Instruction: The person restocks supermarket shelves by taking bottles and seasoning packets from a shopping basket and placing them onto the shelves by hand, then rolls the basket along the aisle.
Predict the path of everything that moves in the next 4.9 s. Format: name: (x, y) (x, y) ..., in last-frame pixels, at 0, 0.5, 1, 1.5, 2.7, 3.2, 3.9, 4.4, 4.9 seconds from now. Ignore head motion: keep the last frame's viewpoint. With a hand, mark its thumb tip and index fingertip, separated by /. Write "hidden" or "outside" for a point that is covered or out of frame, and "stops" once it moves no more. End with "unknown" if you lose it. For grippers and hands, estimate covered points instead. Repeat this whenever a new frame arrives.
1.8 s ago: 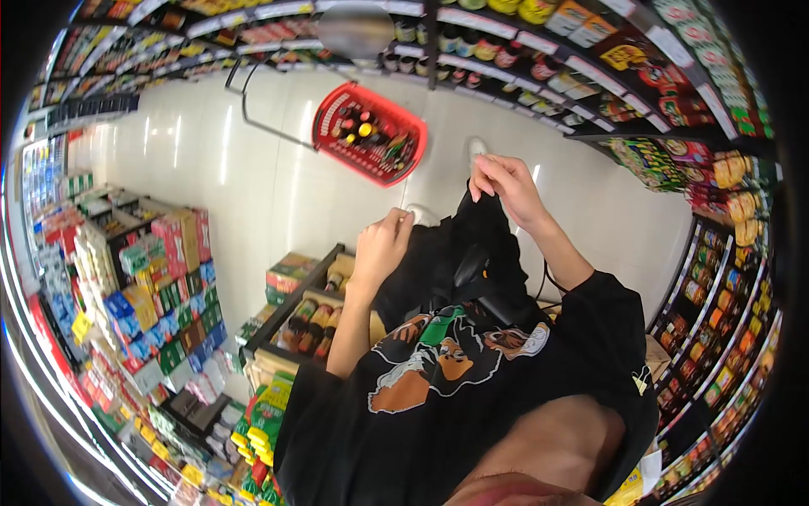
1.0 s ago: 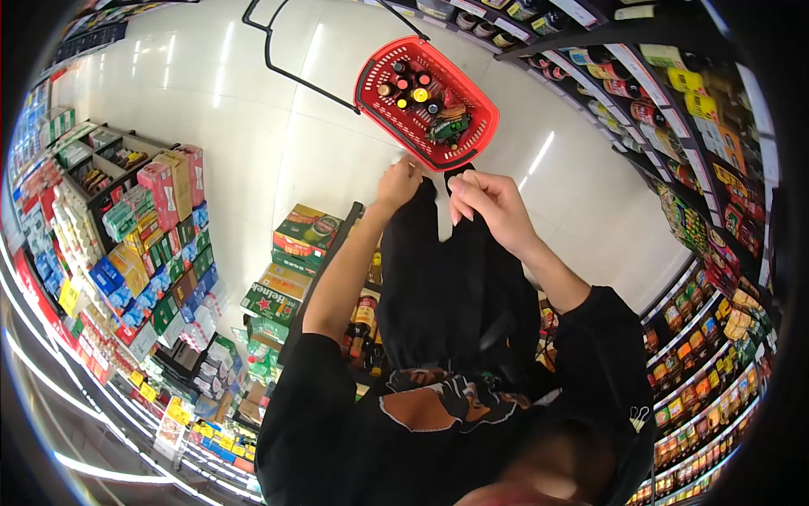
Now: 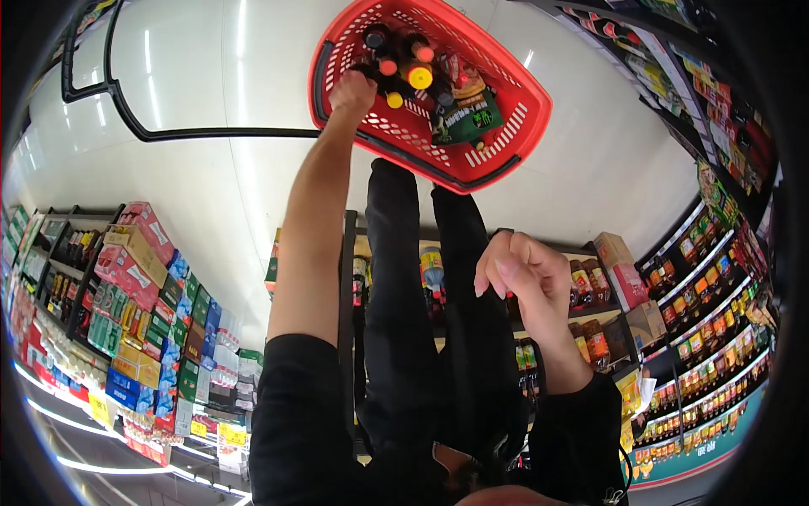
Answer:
purple-label sauce bottle with gold cap: (362, 82) (373, 195) outside outside (377, 95) (364, 77) stops
red-label dark soy sauce bottle: (378, 40) (378, 40) (378, 40) (378, 40) (378, 40) (378, 40) (379, 38) (405, 64) (547, 380)
left hand: (372, 82)/(356, 85) (310, 236)/(311, 232) unknown
right hand: (504, 255)/(516, 288) (568, 442)/(576, 443) unknown

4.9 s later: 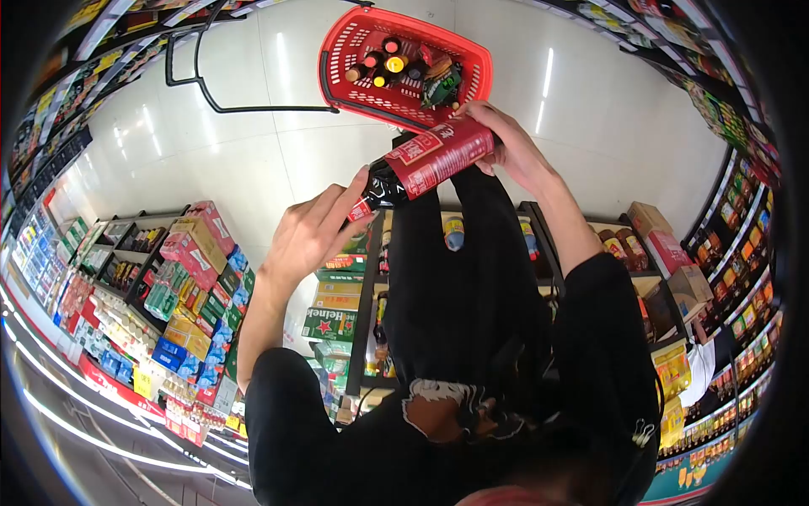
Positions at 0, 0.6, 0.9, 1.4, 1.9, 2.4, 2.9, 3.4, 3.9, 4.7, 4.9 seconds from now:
red-label dark soy sauce bottle: (425, 162) (476, 287) (492, 304) (470, 251) (396, 87) (363, 42) stops
left hand: (361, 217)/(360, 170) (356, 322)/(347, 304) (360, 337)/(356, 331) (410, 323)/(392, 281) (384, 120)/(367, 140) (365, 54)/(351, 64) (369, 46)/(359, 45) (365, 45)/(346, 43) (389, 78)/(374, 79) (364, 85)/(353, 76) (363, 85)/(355, 78)
right hand: (477, 104)/(461, 119) (570, 297)/(564, 237) (585, 310)/(583, 263) (544, 190)/(516, 181) (463, 86)/(454, 87) (455, 110)/(446, 110) (454, 97)/(445, 99) (454, 89)/(443, 93) (458, 100)/(449, 102) (468, 118)/(459, 120) (470, 119)/(461, 120)

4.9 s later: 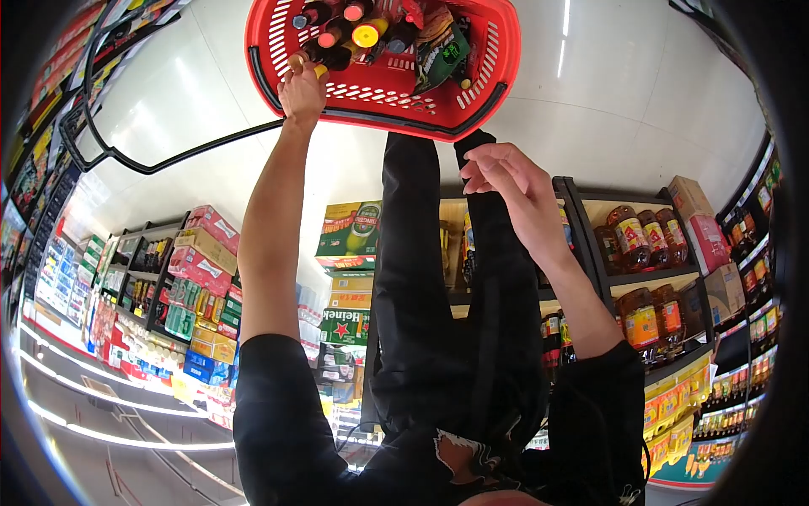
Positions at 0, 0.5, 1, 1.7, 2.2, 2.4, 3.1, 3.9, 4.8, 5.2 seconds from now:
yellow-label cooking wine bottle: (334, 61) (336, 59) (346, 60) (311, 164) (330, 457) outside hidden hidden hidden hidden
left hand: (325, 73)/(313, 66) (337, 66)/(318, 69) (350, 66)/(335, 72) (239, 215)/(251, 214) outside outside unknown
right hand: (487, 161)/(472, 158) (494, 161)/(478, 158) (490, 178)/(473, 175) (449, 134)/(433, 112) (536, 392)/(479, 371) outside unknown

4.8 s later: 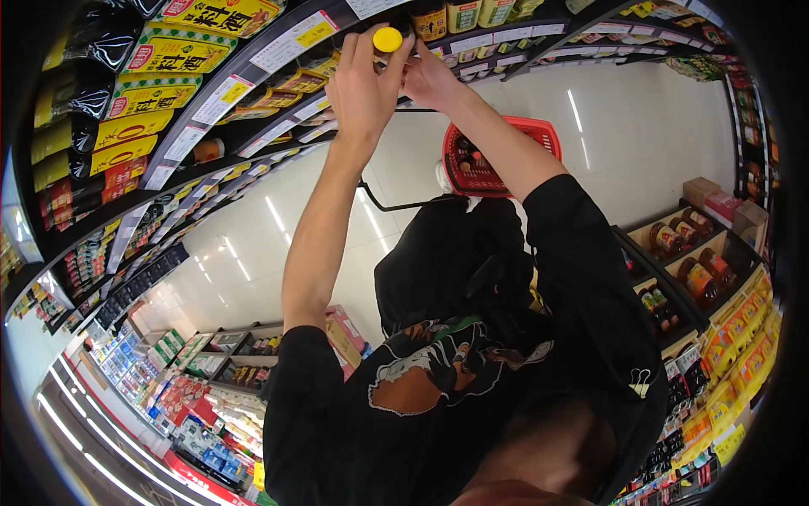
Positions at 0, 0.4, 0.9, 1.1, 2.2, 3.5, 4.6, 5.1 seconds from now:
curvy green pepper oil bottle: (539, 166) (539, 166) (539, 166) (539, 166) (539, 166) (528, 170) (615, 231) (624, 225)
left hand: (413, 47)/(384, 35) (397, 22)/(374, 40) (381, 5)/outside (381, 5)/outside (516, 219)/(511, 221) (529, 169)/(529, 174) (599, 264)/(591, 239) (571, 224)/(567, 239)
right hand: (417, 38)/(395, 53) (413, 31)/(388, 48) (411, 32)/(385, 47) (413, 34)/(397, 48) (596, 200)/(588, 196) (587, 205)/(580, 205) (620, 194)/(612, 207) (650, 218)/(649, 180)

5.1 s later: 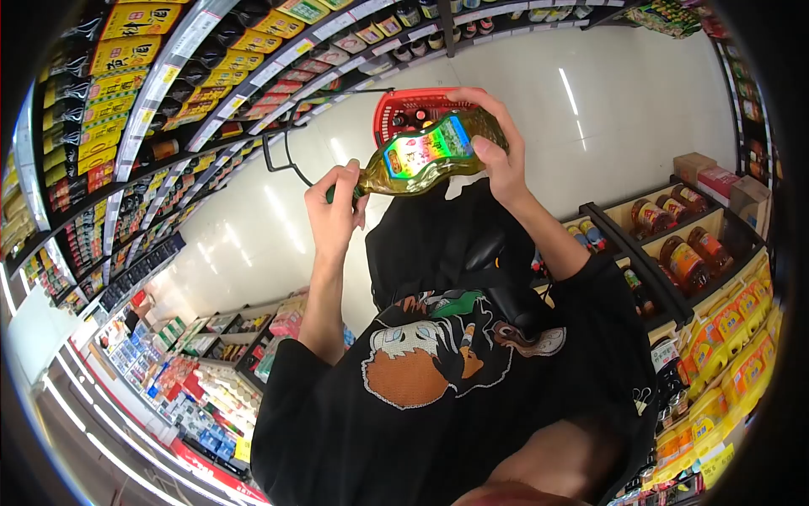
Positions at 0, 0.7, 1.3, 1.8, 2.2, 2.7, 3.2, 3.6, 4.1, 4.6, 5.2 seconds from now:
red rolling shopping basket: (423, 120) (423, 120) (423, 120) (423, 120) (423, 120) (423, 120) (423, 120) (423, 120) (423, 120) (423, 120) (442, 127)
curvy green pepper oil bottle: (427, 156) (344, 68) outside outside outside outside outside outside outside hidden hidden
left hand: (351, 163)/(366, 182) (289, 22)/(285, 51) outside outside outside outside outside outside (404, 14)/(376, 4) (347, 202)/(350, 202) (278, 164)/(258, 162)
right hand: (476, 142)/(464, 95) (391, 91)/(391, 76) outside outside outside outside outside outside outside (366, 108)/(358, 129) (320, 170)/(315, 182)

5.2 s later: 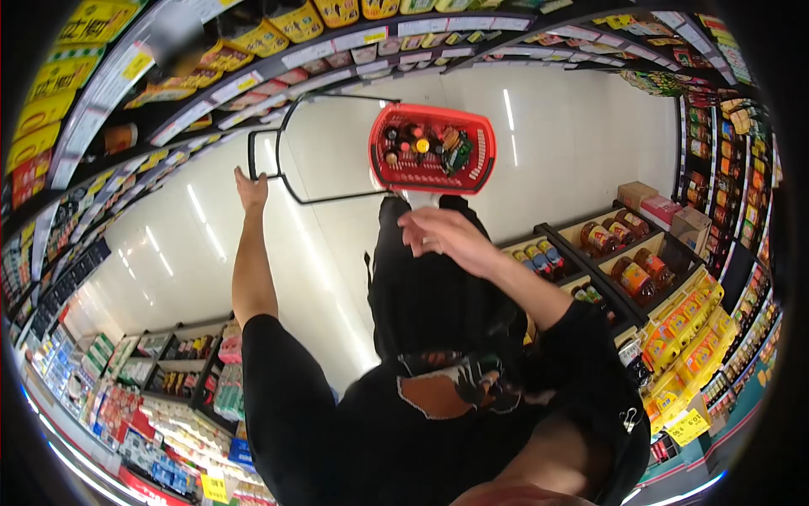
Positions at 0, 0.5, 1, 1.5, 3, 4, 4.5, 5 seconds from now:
red rolling shopping basket: (432, 148) (435, 153) (462, 156) (517, 151) (613, 153) (620, 151) (619, 132) (613, 122)
left hand: (263, 173)/(234, 167) (271, 185)/(274, 193) (312, 213)/(311, 218) (399, 192)/(396, 197) (605, 135)/(599, 128) (612, 134)/(607, 122) (606, 131)/(600, 118) (593, 112)/(585, 111)
right hand: (420, 215)/(401, 225) (432, 224)/(416, 230) (496, 234)/(479, 234) (571, 239)/(556, 239) (686, 188)/(679, 183) (703, 180)/(697, 176) (704, 171)/(697, 169) (703, 164)/(698, 163)

